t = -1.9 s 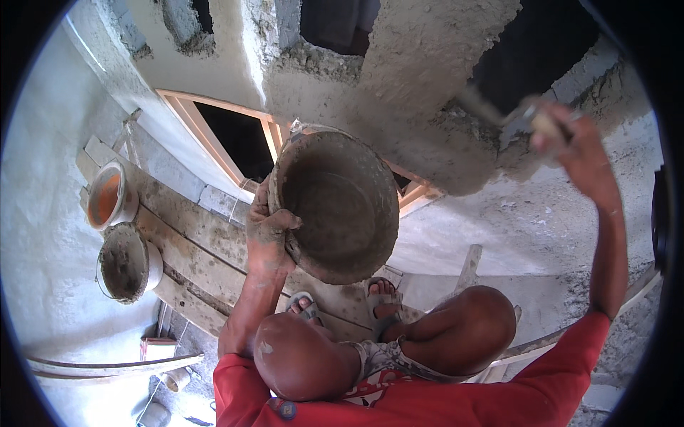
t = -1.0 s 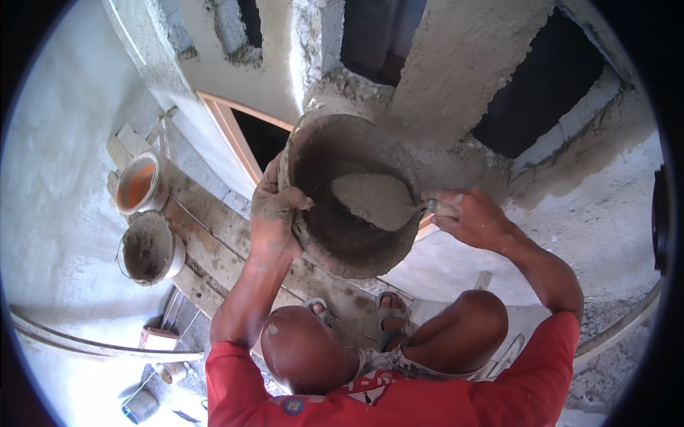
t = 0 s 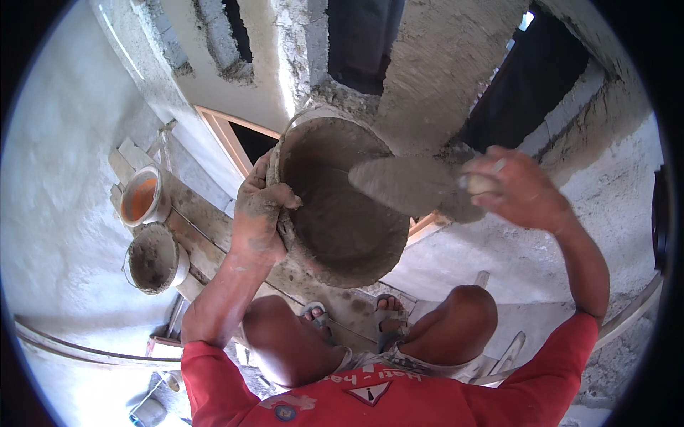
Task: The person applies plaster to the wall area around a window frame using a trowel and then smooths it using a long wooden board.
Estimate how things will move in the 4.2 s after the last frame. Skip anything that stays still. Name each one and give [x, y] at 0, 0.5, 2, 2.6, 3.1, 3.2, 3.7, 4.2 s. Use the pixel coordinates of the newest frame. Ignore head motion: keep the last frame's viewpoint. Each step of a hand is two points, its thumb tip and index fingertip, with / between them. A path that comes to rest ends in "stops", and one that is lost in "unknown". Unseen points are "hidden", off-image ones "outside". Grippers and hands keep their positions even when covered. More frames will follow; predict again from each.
mortar-coated plaster bucket: [340, 200] [370, 189] [383, 210] [366, 198] [345, 198] [347, 199] [361, 207] [374, 208]
wooden-handled trowel: [417, 184] [392, 225] [410, 200] [399, 202] [434, 127] [438, 99] [429, 180] [398, 225]
left hand: [295, 198]/[297, 144] [327, 191]/[329, 138] [349, 218]/[347, 159] [324, 208]/[318, 148] [304, 211]/[298, 151] [307, 212]/[302, 151] [324, 214]/[320, 154] [338, 216]/[336, 155]
right hand: [478, 188]/[473, 166] [436, 236]/[427, 217] [455, 215]/[439, 202] [449, 219]/[441, 196] [515, 145]/[502, 117] [513, 107]/[502, 91] [488, 185]/[478, 159] [442, 232]/[432, 216]

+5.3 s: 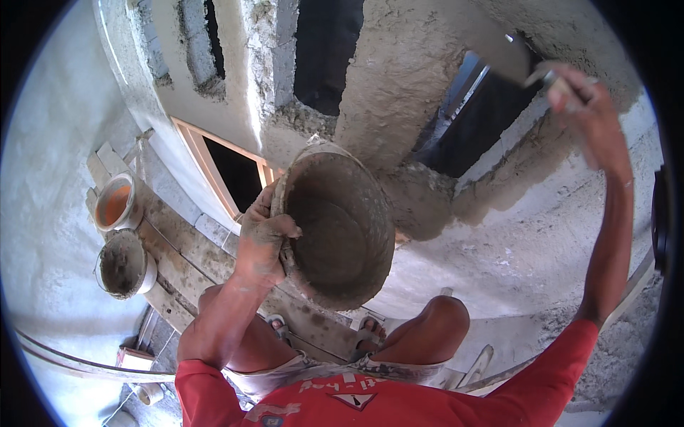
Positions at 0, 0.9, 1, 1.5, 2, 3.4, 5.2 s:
mortar-coated plaster bucket: [335, 227] [327, 214] [322, 212] [313, 207] [316, 211] [322, 215] [310, 203]
wooden-handled trowel: [515, 66] [352, 228] [353, 225] [390, 137] [473, 90] [448, 111] [370, 150]
left hand: [298, 230]/[304, 176] [295, 222]/[297, 164] [292, 221]/[293, 163] [273, 217]/[270, 164] [283, 216]/[284, 164] [283, 224]/[282, 168] [270, 215]/[269, 158]
right hand: [547, 98]/[542, 74] [392, 243]/[386, 223] [396, 236]/[390, 216] [469, 148]/[463, 120] [495, 105]/[490, 85] [530, 150]/[520, 114] [443, 162]/[439, 139]

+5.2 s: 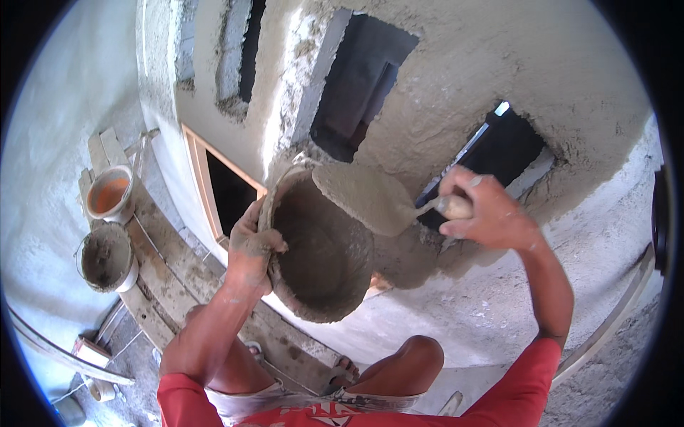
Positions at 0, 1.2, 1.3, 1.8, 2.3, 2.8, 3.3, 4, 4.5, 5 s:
mortar-coated plaster bucket: [320, 241] [318, 251] [314, 251] [304, 241] [304, 239] [306, 240] [312, 241] [286, 215] [275, 211] [273, 209]
wooden-handled trowel: [383, 203] [353, 244] [347, 262] [344, 225] [463, 58] [498, 93] [341, 249] [331, 202] [398, 18] [445, 91]
left hand: [282, 246]/[288, 193] [295, 247]/[300, 200] [292, 249]/[297, 200] [276, 240]/[279, 187] [275, 244]/[279, 192] [278, 243]/[284, 192] [286, 246]/[291, 194] [253, 219]/[252, 167] [243, 220]/[243, 170] [247, 222]/[246, 169]
right hand: [443, 221]/[442, 201] [392, 253]/[385, 239] [381, 267]/[374, 255] [393, 244]/[389, 222] [503, 66]/[497, 64] [501, 110]/[503, 98] [372, 258]/[369, 249] [384, 214]/[381, 191] [439, 14]/[446, 23] [444, 101]/[442, 89]

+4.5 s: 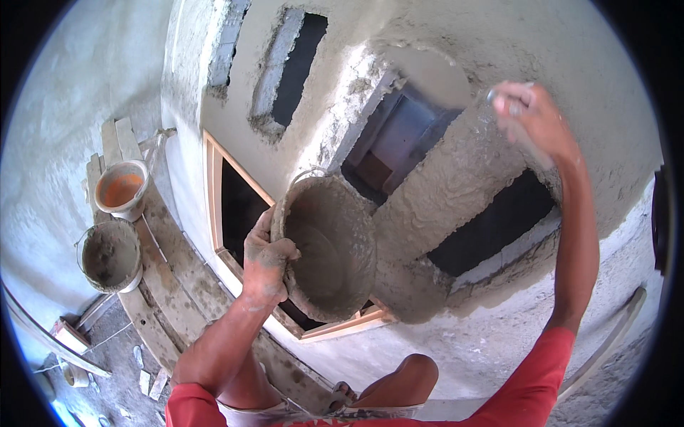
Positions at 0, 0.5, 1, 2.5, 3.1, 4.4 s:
mortar-coated plaster bucket: [325, 248] [322, 246] [331, 250] [306, 237] [318, 246] [325, 244]
wooden-handled trowel: [465, 88] [489, 161] [341, 278] [404, 151] [337, 259] [538, 49]
left hand: [293, 253]/[294, 202] [298, 256]/[299, 202] [307, 260]/[308, 205] [283, 250]/[282, 197] [287, 251]/[287, 201] [284, 248]/[284, 202]
right hand: [504, 97]/[501, 98] [490, 171]/[487, 157] [380, 280]/[375, 269] [450, 170]/[447, 150] [372, 270]/[368, 253] [537, 63]/[537, 61]

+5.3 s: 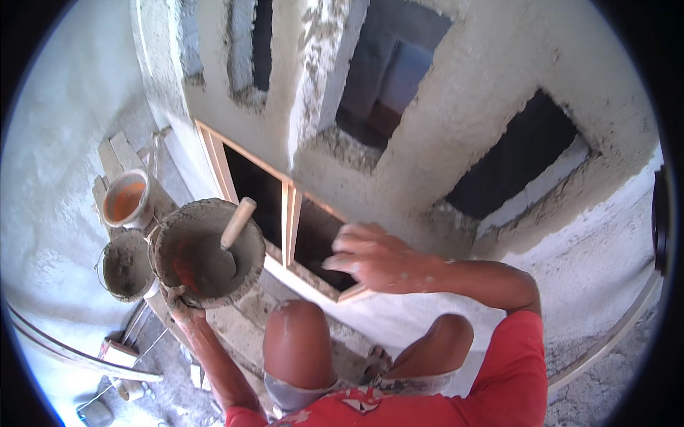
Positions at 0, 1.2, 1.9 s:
mortar-coated plaster bucket: [208, 253] [200, 273] [215, 249]
long wooden board: [604, 342] [570, 378] [544, 352]
left hand: [181, 290]/[164, 264] [197, 254]/[189, 244] [377, 305]/[360, 305]
right hand: [350, 271]/[331, 263] [589, 353]/[604, 363] [609, 360]/[609, 346]

